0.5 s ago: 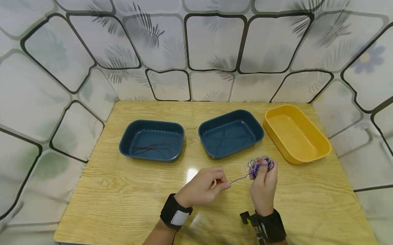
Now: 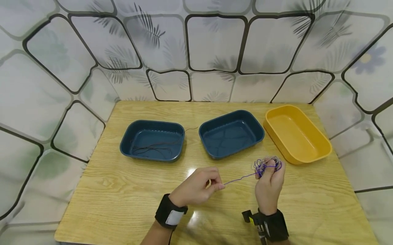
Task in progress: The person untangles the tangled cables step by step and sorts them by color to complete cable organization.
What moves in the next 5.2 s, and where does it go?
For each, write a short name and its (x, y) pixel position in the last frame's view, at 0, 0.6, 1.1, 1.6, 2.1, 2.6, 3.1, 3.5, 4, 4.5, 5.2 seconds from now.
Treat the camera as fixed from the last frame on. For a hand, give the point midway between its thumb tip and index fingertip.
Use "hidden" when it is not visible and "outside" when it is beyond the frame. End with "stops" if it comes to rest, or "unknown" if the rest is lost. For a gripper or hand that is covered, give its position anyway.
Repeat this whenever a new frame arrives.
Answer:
tangled bundle of purple and white cables: (267, 167) (267, 167) (270, 169) (271, 171) (265, 172) (253, 175) (247, 178) (250, 174) (245, 172) (244, 174) (250, 173)
purple cable: (241, 178) (240, 180) (241, 183) (240, 183) (235, 178) (226, 169) (220, 166) (224, 169) (226, 174) stops
left hand: (222, 188) (221, 192) (221, 194) (216, 191) (209, 183) (201, 166) (198, 159) (207, 164) (221, 176) (220, 176) (216, 173)
right hand: (268, 160) (270, 161) (272, 163) (274, 168) (268, 168) (255, 169) (247, 172) (249, 169) (243, 167) (243, 168) (250, 167)

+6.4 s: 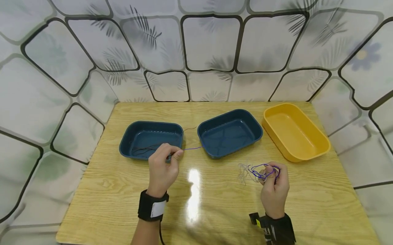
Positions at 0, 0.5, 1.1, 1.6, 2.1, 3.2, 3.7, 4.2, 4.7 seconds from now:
tangled bundle of purple and white cables: (259, 173) (261, 173) (264, 173) (266, 172) (260, 171) (253, 171) (252, 167) (249, 168) (245, 168)
purple cable: (195, 148) (207, 136) (228, 133) (232, 133) stops
left hand: (183, 152) (194, 142) (210, 138) (216, 137) (225, 144) (243, 167) (239, 161) (236, 159) (229, 157)
right hand: (268, 166) (269, 165) (274, 167) (277, 166) (269, 164) (260, 164) (250, 163) (243, 163) (241, 164)

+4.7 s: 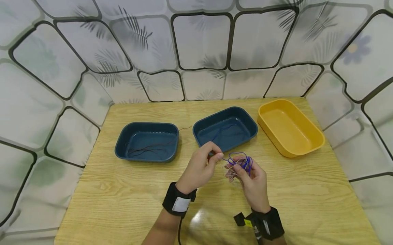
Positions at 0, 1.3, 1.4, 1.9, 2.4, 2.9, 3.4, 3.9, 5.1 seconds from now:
tangled bundle of purple and white cables: (239, 165) (238, 171) (238, 171) (255, 180) (247, 181) (236, 184) stops
purple cable: (225, 159) (198, 148) (198, 147) (166, 149) (175, 143) (195, 148) (200, 148) (198, 151) (191, 150)
purple cable: hidden hidden hidden (186, 154) (192, 153) (213, 162) (220, 166) (215, 169) (221, 163)
left hand: (222, 155) (171, 134) (165, 133) (139, 132) (146, 131) (170, 135) (177, 137) (173, 135) (159, 135)
right hand: (234, 162) (235, 168) (237, 169) (252, 169) (243, 163) (229, 161) (226, 166) (222, 171) (228, 167)

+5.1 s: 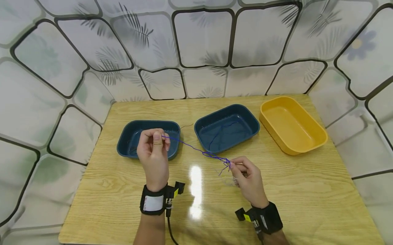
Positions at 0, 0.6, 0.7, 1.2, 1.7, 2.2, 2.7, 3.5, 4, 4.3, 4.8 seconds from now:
tangled bundle of purple and white cables: (236, 180) (261, 177) (267, 177) (269, 176) (267, 176) (264, 175) (259, 175) (248, 179) (247, 178) (254, 176) (259, 176)
purple cable: (192, 148) (185, 143) (181, 134) (195, 129) (219, 125) (221, 128) (221, 127) (225, 128) stops
purple cable: (222, 161) (247, 153) (259, 149) (260, 151) (257, 152) (253, 152) (248, 149) (235, 157) (232, 160) (220, 150) (216, 136)
left hand: (160, 133) (128, 133) (125, 133) (154, 126) (188, 125) (195, 131) (197, 132) (230, 156) (223, 161) (215, 151) (210, 136)
right hand: (230, 165) (261, 160) (268, 160) (270, 160) (267, 160) (265, 159) (259, 159) (244, 162) (244, 162) (251, 161) (258, 160)

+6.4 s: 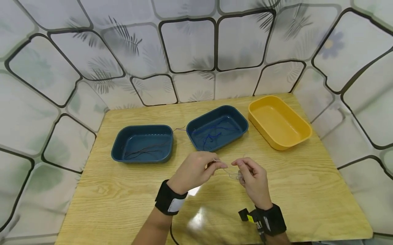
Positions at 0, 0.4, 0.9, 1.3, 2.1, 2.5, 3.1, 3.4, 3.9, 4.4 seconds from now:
tangled bundle of purple and white cables: (241, 176) (251, 178) (261, 179) (268, 180) (283, 181) (287, 180) (289, 180) (286, 182) (279, 188) (273, 189)
white cable: (227, 171) (222, 165) (233, 129) (245, 121) (278, 129) (254, 118) (272, 124) (277, 129) stops
left hand: (223, 168) (207, 154) (208, 139) (241, 135) (270, 132) (275, 132) (281, 134) (281, 145) (274, 189) (269, 190)
right hand: (236, 163) (248, 164) (259, 163) (267, 164) (283, 167) (287, 166) (288, 167) (286, 166) (279, 173) (270, 174)

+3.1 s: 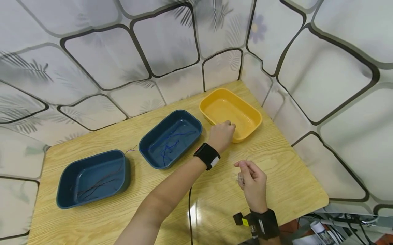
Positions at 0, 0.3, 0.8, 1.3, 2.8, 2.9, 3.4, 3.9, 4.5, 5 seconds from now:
tangled bundle of purple and white cables: (241, 179) (238, 181) (232, 190) (224, 196) (250, 187) (251, 186) (257, 188) (265, 186) (262, 185) (244, 193)
white cable: hidden hidden hidden hidden (220, 177) (219, 178) (219, 145) (233, 121) (226, 118) (226, 118)
left hand: (232, 128) (231, 142) (225, 194) (218, 199) (193, 193) (194, 190) (209, 150) (230, 133) (249, 163) (243, 204)
right hand: (239, 165) (235, 165) (229, 175) (220, 179) (248, 171) (250, 169) (259, 169) (265, 169) (262, 167) (244, 173)

